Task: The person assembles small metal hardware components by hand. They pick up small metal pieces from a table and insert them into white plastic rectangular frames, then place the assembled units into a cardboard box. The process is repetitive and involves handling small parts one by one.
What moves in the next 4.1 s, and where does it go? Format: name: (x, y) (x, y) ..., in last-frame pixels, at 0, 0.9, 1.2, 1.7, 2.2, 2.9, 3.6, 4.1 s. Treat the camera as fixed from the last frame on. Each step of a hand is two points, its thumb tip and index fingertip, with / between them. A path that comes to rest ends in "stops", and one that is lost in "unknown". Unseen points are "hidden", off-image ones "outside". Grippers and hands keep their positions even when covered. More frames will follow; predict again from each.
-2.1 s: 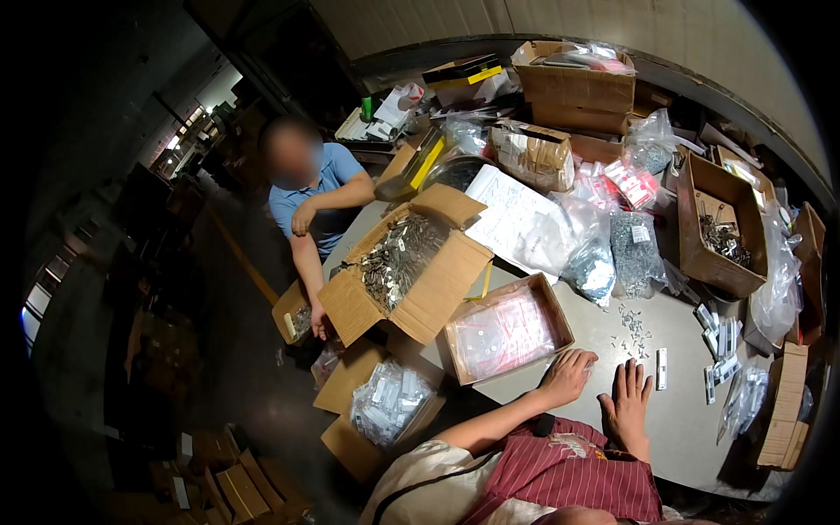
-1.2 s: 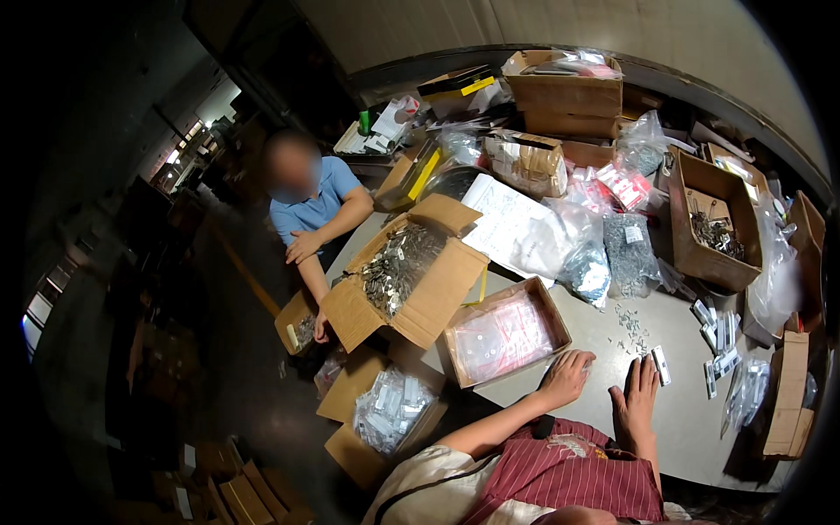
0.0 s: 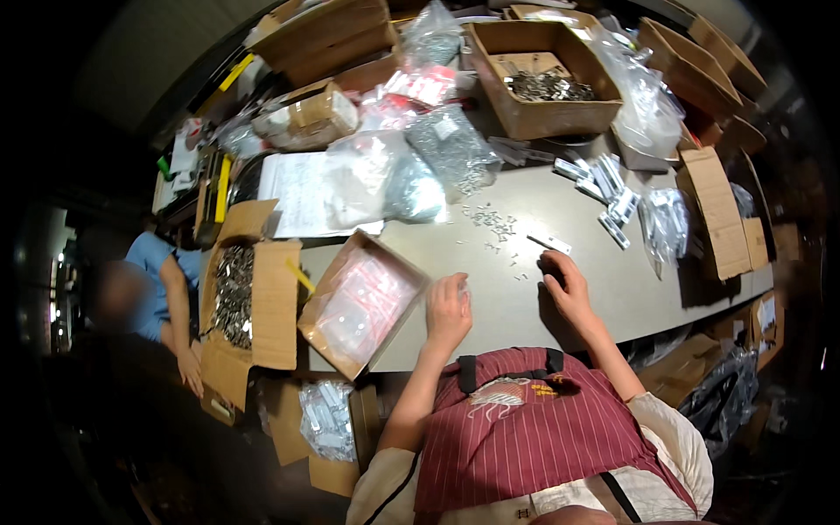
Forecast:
white rectangular plastic piece: (613, 230) (613, 230) (613, 230) (613, 230) (613, 230) (613, 230) (615, 230) (544, 227)
small clear zip bag: (463, 294) (466, 294) (464, 294) (462, 291) (482, 282) (493, 288) (493, 286) (477, 287)
pinch of small screws: (518, 272) (520, 271) (518, 269) (498, 281) (511, 276) (500, 275) (488, 285) (479, 293)
left hand: (465, 294)/(465, 277) (465, 295)/(467, 279) (463, 294)/(465, 278) (462, 294)/(464, 279) (487, 284)/(488, 268) (502, 291)/(496, 276) (505, 288)/(499, 277) (476, 275)/(478, 263)
right hand: (547, 280)/(546, 257) (543, 287)/(525, 269) (536, 285)/(520, 265) (509, 294)/(503, 288) (520, 292)/(518, 284) (504, 283)/(498, 278) (623, 242)/(625, 235) (556, 255)/(551, 243)

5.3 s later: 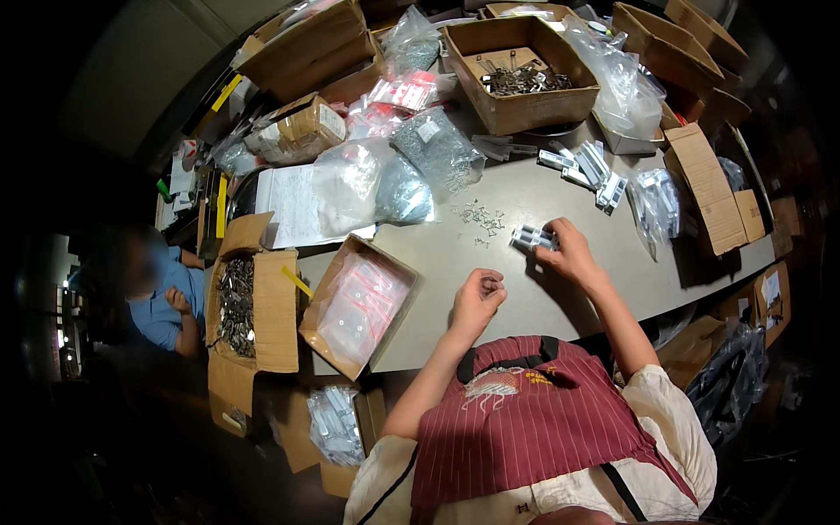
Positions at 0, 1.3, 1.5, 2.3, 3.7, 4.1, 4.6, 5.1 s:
white rectangular plastic piece: (529, 244) (506, 308) (502, 318) hidden (498, 313) (499, 317) (499, 331) (496, 337)
white rectangular plastic piece: (535, 235) hidden hidden hidden (510, 316) (510, 320) (509, 330) (508, 334)
small clear zip bag: (488, 286) (495, 318) (502, 311) (495, 318) (501, 310) (501, 313) (503, 325) (500, 333)
left hand: (504, 292)/(498, 280) (508, 317)/(517, 292) (496, 301)/(500, 292) (493, 295)/(489, 292) (503, 309)/(501, 300) (498, 307)/(498, 299) (494, 311)/(499, 310) (488, 319)/(491, 321)
right hand: (539, 249)/(546, 233) (505, 312)/(499, 306) (507, 295)/(506, 286) (502, 301)/(504, 293) (514, 299)/(508, 284) (509, 299)/(503, 290) (507, 311)/(500, 306) (503, 321)/(493, 316)

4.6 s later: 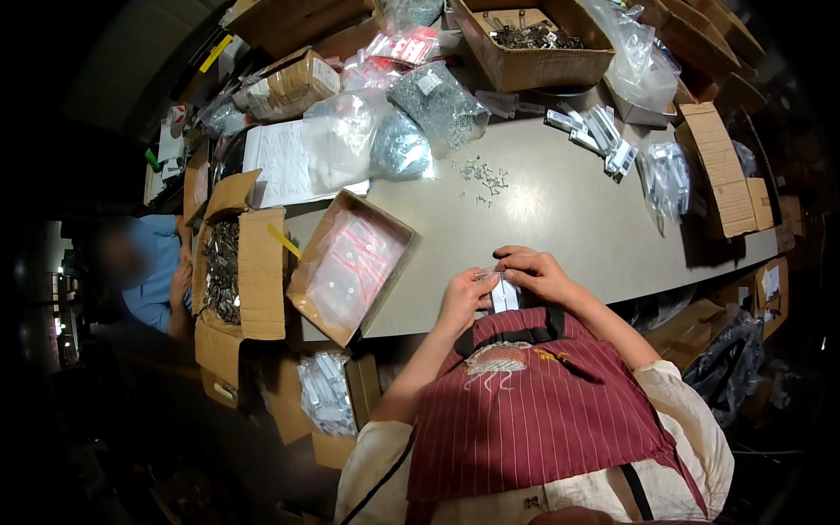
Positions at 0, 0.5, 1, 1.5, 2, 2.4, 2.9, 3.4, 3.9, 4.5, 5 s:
white rectangular plastic piece: (499, 297) (496, 302) (495, 294) (497, 300) (495, 288) (495, 278) (489, 273) (489, 269) (489, 272) (490, 262) (472, 256)
white rectangular plastic piece: (511, 295) (508, 300) (507, 293) (509, 298) (508, 287) (507, 279) (502, 277) (502, 272) (500, 278) (505, 262) (486, 248)
small clear zip bag: (503, 290) (500, 298) (499, 292) (501, 297) (501, 286) (500, 275) (496, 273) (494, 268) (495, 273) (496, 260) (478, 250)
left hand: (494, 275)/(499, 275) (488, 283)/(490, 286) (487, 273)/(488, 273) (490, 279)/(487, 286) (480, 268)/(486, 269) (487, 252)/(487, 253) (488, 243)/(490, 245) (492, 235)/(494, 239) (492, 239)/(494, 242) (470, 228)/(476, 232) (436, 237)/(447, 234)
right hand: (508, 275)/(500, 270) (503, 286)/(493, 280) (504, 285)/(496, 270) (505, 290)/(498, 278) (506, 267)/(501, 265) (497, 253)/(499, 243) (503, 248)/(505, 248) (500, 238)/(501, 244) (516, 253)/(522, 261) (522, 231)/(508, 249) (515, 276)/(499, 271)

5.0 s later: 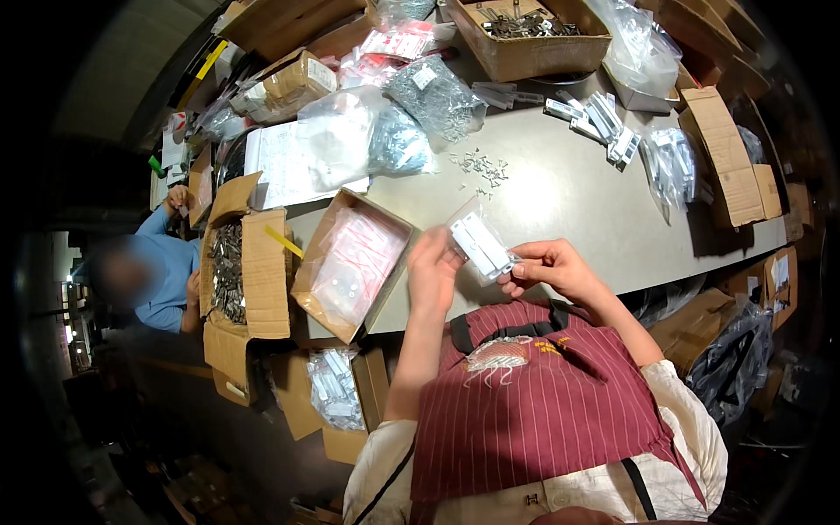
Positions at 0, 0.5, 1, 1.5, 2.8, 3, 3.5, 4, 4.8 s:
white rectangular plastic piece: (472, 249) (457, 280) (367, 366) hidden hidden hidden hidden hidden hidden
white rectangular plastic piece: (487, 241) (463, 278) (371, 358) hidden hidden hidden hidden hidden hidden
small clear zip bag: (479, 243) (458, 277) (365, 365) (332, 407) hidden hidden hidden hidden hidden
small clear zip bag: hidden hidden hidden (385, 236) (374, 282) (436, 279) (504, 266) (505, 246) (493, 250)
pinch of small screws: hidden hidden hidden hidden hidden hidden hidden (504, 171) (522, 186)
left hand: (437, 231)/(448, 227) (441, 275)/(442, 235) (319, 348)/(351, 315) (342, 398)/(327, 405) (365, 298)/(343, 280) (422, 268)/(421, 256) (488, 246)/(481, 249) (505, 251)/(500, 229) (499, 255)/(490, 231)
right hand: (516, 269)/(500, 264) (503, 288)/(488, 277) (427, 255)/(412, 246) (398, 254)/(366, 211) (401, 269)/(383, 261) (436, 253)/(428, 242) (519, 270)/(512, 265) (540, 267)/(512, 248) (526, 203)/(524, 193)

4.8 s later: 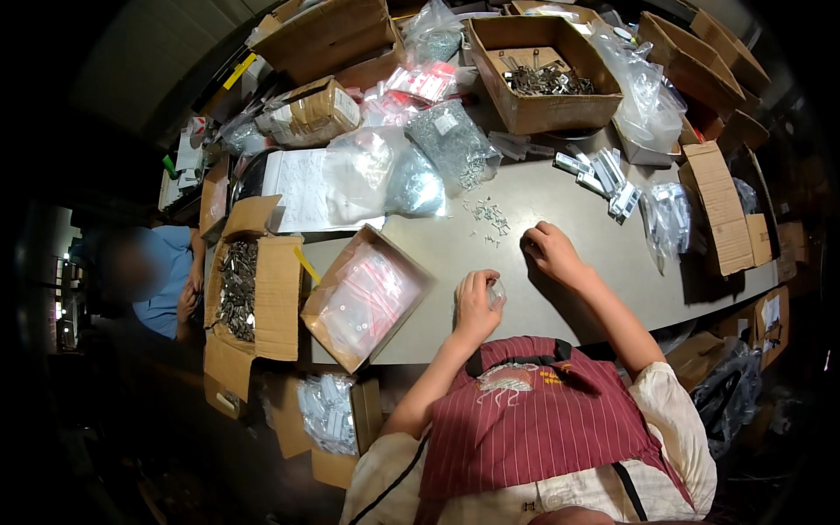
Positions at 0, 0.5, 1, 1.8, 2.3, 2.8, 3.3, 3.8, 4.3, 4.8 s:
small clear zip bag: (495, 294) (507, 288) (526, 283) (509, 285) (495, 268) (508, 286) (522, 305) (541, 297) (539, 312) (546, 321)
pair of white rectangular plastic pieces: (623, 201) (623, 201) (623, 201) (623, 201) (623, 197) (598, 262) (560, 281) (608, 252) (569, 256) (571, 275)
white rectangular plastic piece: hidden hidden hidden hidden hidden (586, 268) (534, 290) (575, 259) stops
pinch of small screws: (528, 236) (534, 262) (530, 275) (512, 282) hidden hidden hidden (562, 301) (562, 325) (573, 341)
left hand: (500, 298)/(494, 276) (514, 296)/(510, 273) (529, 290)/(527, 270) (513, 292)/(508, 274) (513, 272)/(504, 252) (519, 283)/(511, 265) (539, 284)/(530, 271) (548, 280)/(561, 266) (547, 291)/(569, 280) (560, 293)/(582, 290)
right hand: (529, 251)/(528, 241) (540, 273)/(541, 267) (540, 274)/(533, 276) (523, 278)/(523, 269) (612, 200)/(635, 191) (609, 266)/(593, 262) (573, 277)/(555, 286) (604, 264)/(589, 250) (573, 256)/(562, 237) (566, 256)/(542, 244)

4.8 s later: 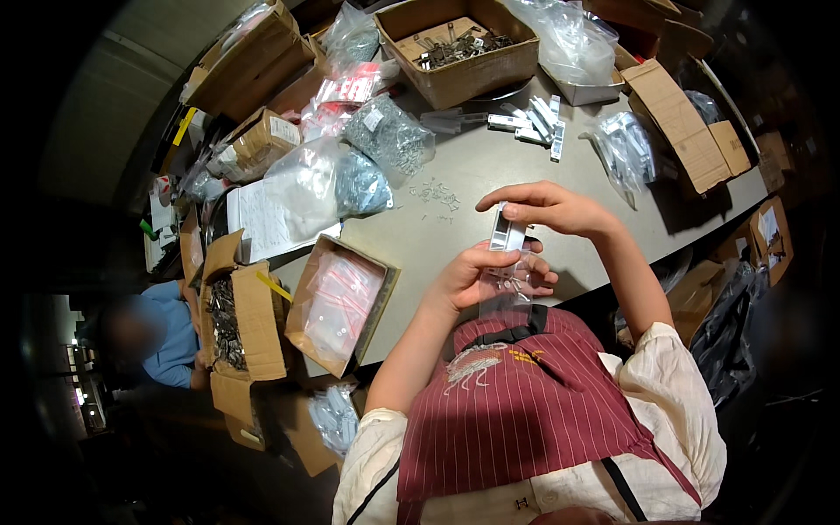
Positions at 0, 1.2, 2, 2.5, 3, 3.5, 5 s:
small clear zip bag: (505, 285) (480, 245) (432, 289) (336, 391) (337, 406) (335, 400) hidden
pair of white rectangular plastic pieces: (508, 230) (465, 255) (348, 375) (305, 418) (308, 426) (303, 423) hidden
pinch of small screws: (522, 298) (501, 264) hidden hidden hidden hidden hidden
left hand: (511, 252)/(538, 244) (452, 233)/(458, 226) (417, 285)/(414, 282) (319, 392)/(318, 391) (323, 406)/(323, 403) (321, 403)/(321, 402) (428, 309)/(426, 294)
right hand: (507, 213)/(484, 208) (491, 223)/(491, 216) (451, 281)/(442, 275) (345, 371)/(335, 362) (343, 393)/(334, 386) (348, 386)/(339, 377) (432, 275)/(424, 255)

